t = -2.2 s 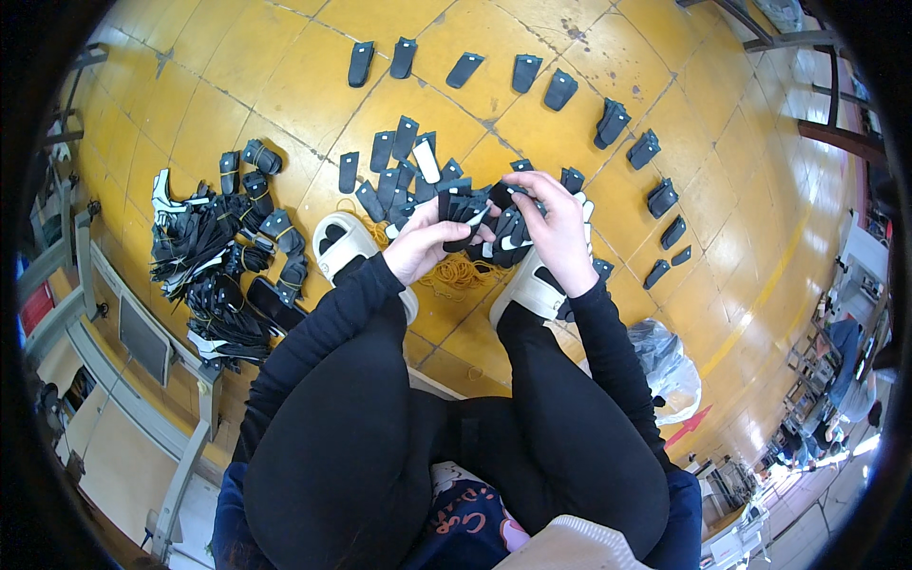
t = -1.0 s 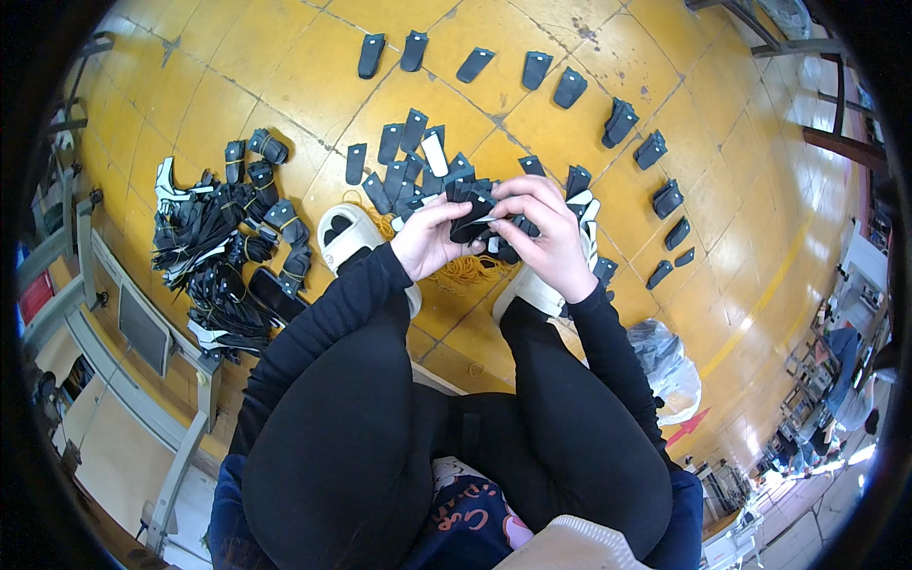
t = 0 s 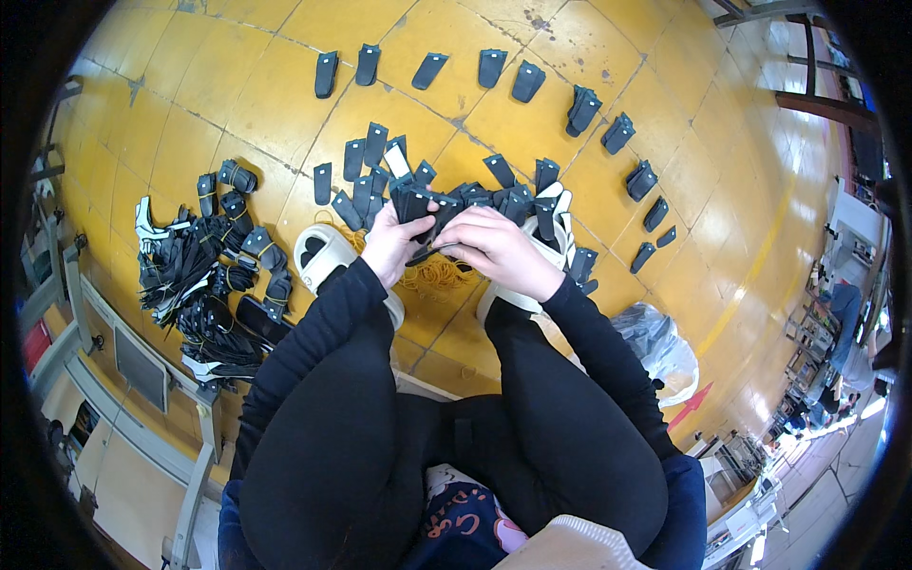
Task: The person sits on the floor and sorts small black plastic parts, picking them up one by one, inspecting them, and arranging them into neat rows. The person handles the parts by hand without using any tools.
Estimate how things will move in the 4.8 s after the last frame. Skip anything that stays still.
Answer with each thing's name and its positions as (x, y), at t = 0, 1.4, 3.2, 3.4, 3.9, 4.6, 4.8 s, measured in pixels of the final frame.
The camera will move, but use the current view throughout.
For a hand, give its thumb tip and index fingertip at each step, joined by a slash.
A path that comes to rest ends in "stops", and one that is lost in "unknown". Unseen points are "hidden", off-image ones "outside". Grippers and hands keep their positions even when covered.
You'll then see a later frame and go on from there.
bunch of flat black parts: (420, 217) (426, 213) (392, 202) (386, 204) (409, 213) (424, 230) (423, 229)
flat black part with label: hidden hidden (452, 192) (461, 178) (527, 151) (602, 153) (612, 136)
left hand: (430, 217)/(429, 193) (416, 196)/(439, 188) (408, 219)/(412, 188) (400, 217)/(404, 194) (413, 226)/(425, 196) (432, 258)/(439, 222) (435, 263)/(441, 231)
right hand: (451, 253)/(446, 240) (451, 241)/(456, 232) (494, 207)/(474, 192) (507, 193)/(488, 176) (537, 169)/(534, 154) (606, 163)/(608, 152) (620, 143)/(619, 136)

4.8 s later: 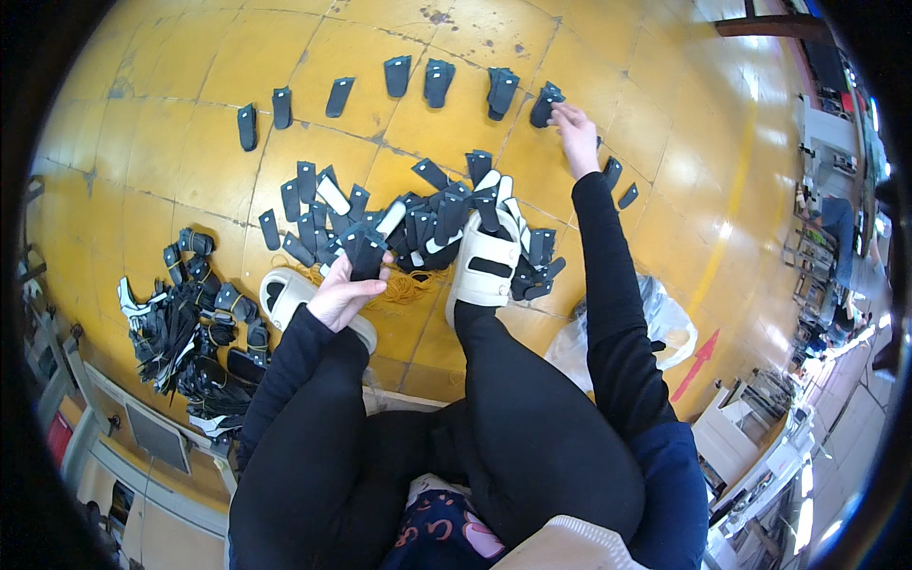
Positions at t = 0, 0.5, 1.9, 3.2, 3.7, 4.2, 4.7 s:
flat black part with label: hidden hidden (377, 249) (594, 215) (579, 205) (552, 182) (529, 178)
left hand: (382, 282)/(382, 249) (366, 245)/(385, 229) (359, 248)/(367, 232) (332, 237)/(367, 226) (340, 241)/(374, 239) (358, 241)/(360, 247) (353, 234)/(361, 247)
right hand: (554, 114)/(553, 108) (465, 180)/(458, 170) (386, 242)/(392, 238) (592, 224)/(600, 215) (580, 215)/(587, 206) (557, 195)/(562, 181) (540, 193)/(542, 179)

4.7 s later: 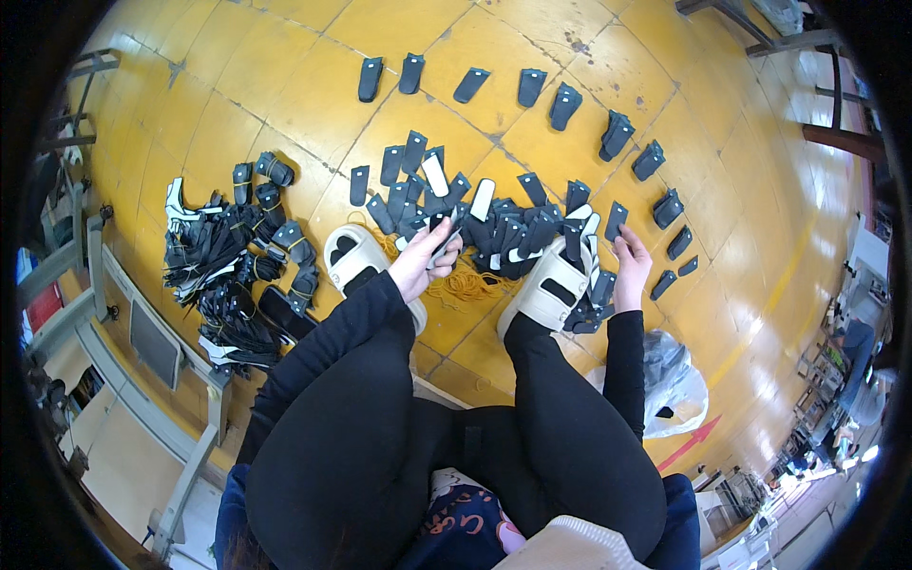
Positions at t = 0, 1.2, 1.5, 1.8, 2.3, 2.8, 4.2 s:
bunch of flat black parts: (445, 237) (439, 212) (435, 223) (434, 232) (432, 251) (427, 253) (419, 270)
flat black part with label: (616, 221) (414, 83) stops
flat black part with label: hidden hidden hidden hidden hidden (428, 237) (530, 187)
left hand: (448, 219)/(450, 234) (447, 217)/(439, 196) (431, 213)/(453, 212) (425, 221)/(450, 220) (441, 227)/(446, 239) (433, 241)/(440, 244) (439, 237)/(426, 276)
right hand: (618, 238)/(622, 225) (463, 215)/(454, 202) (458, 226)/(444, 199) (467, 243)/(471, 235) (456, 278)/(450, 262) (445, 262)/(445, 273) (540, 187)/(543, 178)

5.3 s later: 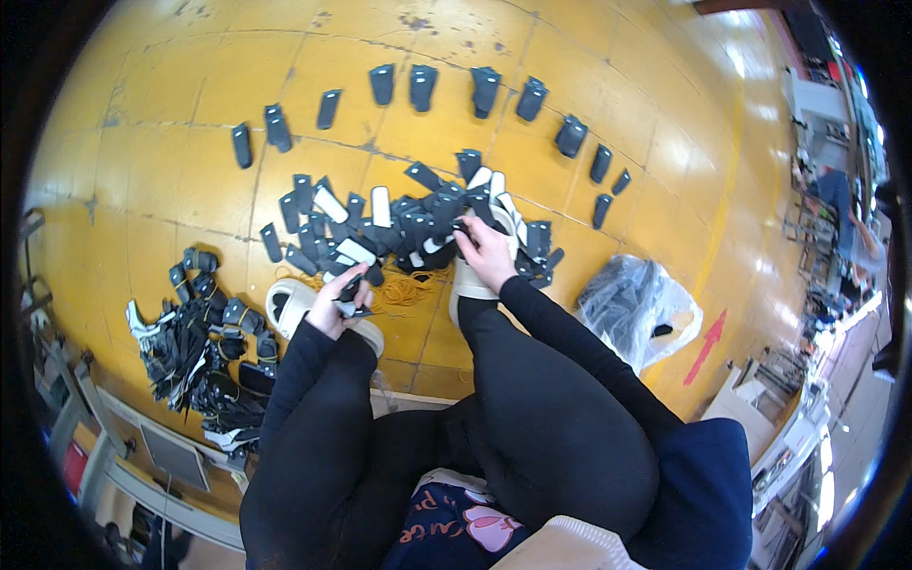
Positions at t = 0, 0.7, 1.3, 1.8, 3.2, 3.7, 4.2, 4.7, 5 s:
bunch of flat black parts: (351, 295) (354, 295) (349, 295) (352, 290) (251, 166) (359, 290) (345, 277) (334, 273) (362, 275)
flat black part with label: hidden hidden hidden hidden hidden (354, 277) (354, 249) (362, 266) (372, 264)
flat black part with label: hidden hidden hidden hidden (220, 169) (210, 208) (210, 208) hidden hidden
left hand: (358, 263)/(352, 302) (357, 259)/(356, 294) (338, 246)/(348, 292) (341, 244)/(350, 288) (243, 166)/(265, 163) (356, 271)/(372, 294) (324, 253)/(362, 260) (329, 264)/(337, 249) (352, 250)/(381, 244)
right hand: (458, 235)/(460, 223) (461, 235)/(464, 224) (462, 234)/(465, 225) (464, 235)/(464, 227) (420, 219)/(411, 215) (360, 269)/(354, 260) (372, 241)/(371, 241) (377, 257)/(378, 260) (385, 247)/(383, 250)

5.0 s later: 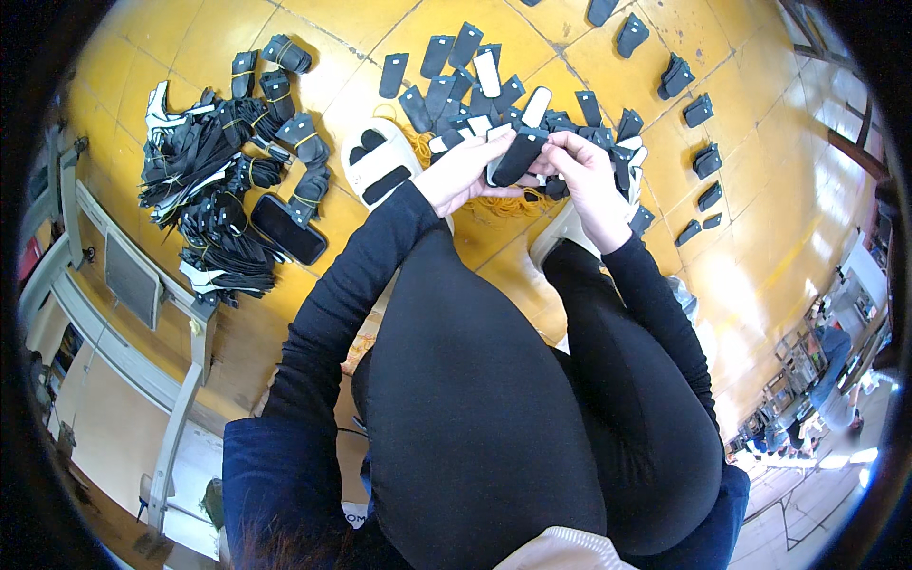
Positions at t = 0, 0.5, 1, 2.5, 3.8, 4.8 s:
bunch of flat black parts: (497, 161) (502, 153) (502, 124) (489, 132) (489, 148) (496, 150)
flat black part with label: (517, 157) (518, 153) (519, 147) (574, 109) (674, 212) (671, 240)
left hand: (509, 130)/(532, 143) (517, 135)/(533, 148) (514, 128)/(518, 126) (493, 133)/(502, 123) (494, 161)/(478, 157) (500, 164)/(495, 153)
right hand: (545, 149)/(538, 150) (540, 155)/(543, 139) (535, 156)/(532, 148) (571, 130)/(580, 102) (670, 216)/(675, 216) (663, 244)/(666, 242)

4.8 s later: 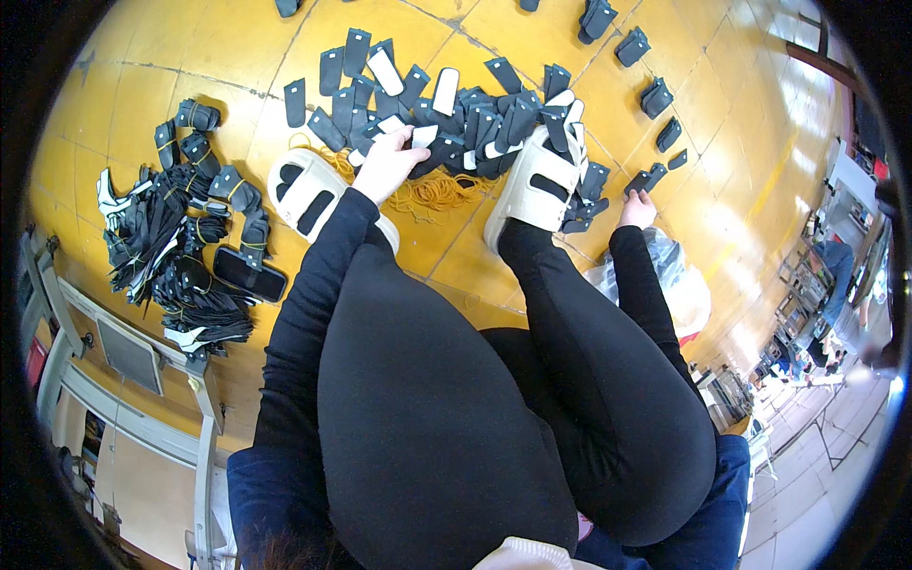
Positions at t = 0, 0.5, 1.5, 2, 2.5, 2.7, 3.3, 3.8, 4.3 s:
flat black part with label: hidden hidden hidden hidden hidden hidden (429, 113) (475, 79) (606, 20)
flat part with white backing: (446, 91) (446, 91) (446, 91) (446, 91) (446, 91) (447, 81) (459, 66) stops
left hand: (426, 152)/(421, 143) (425, 147)/(418, 143) (375, 130)/(368, 123) (366, 114)/(369, 104) (373, 113)/(370, 108) (369, 117)/(365, 112) (360, 116)/(362, 109) (357, 103)/(354, 84) (358, 99)/(349, 79)
right hand: (632, 189)/(635, 186) (647, 186)/(655, 182) (554, 97)/(544, 84) (491, 109)/(480, 100) (459, 117)/(442, 103) (450, 133)/(433, 115) (438, 131)/(435, 120) (498, 76)/(493, 67) (627, 22)/(624, 9)

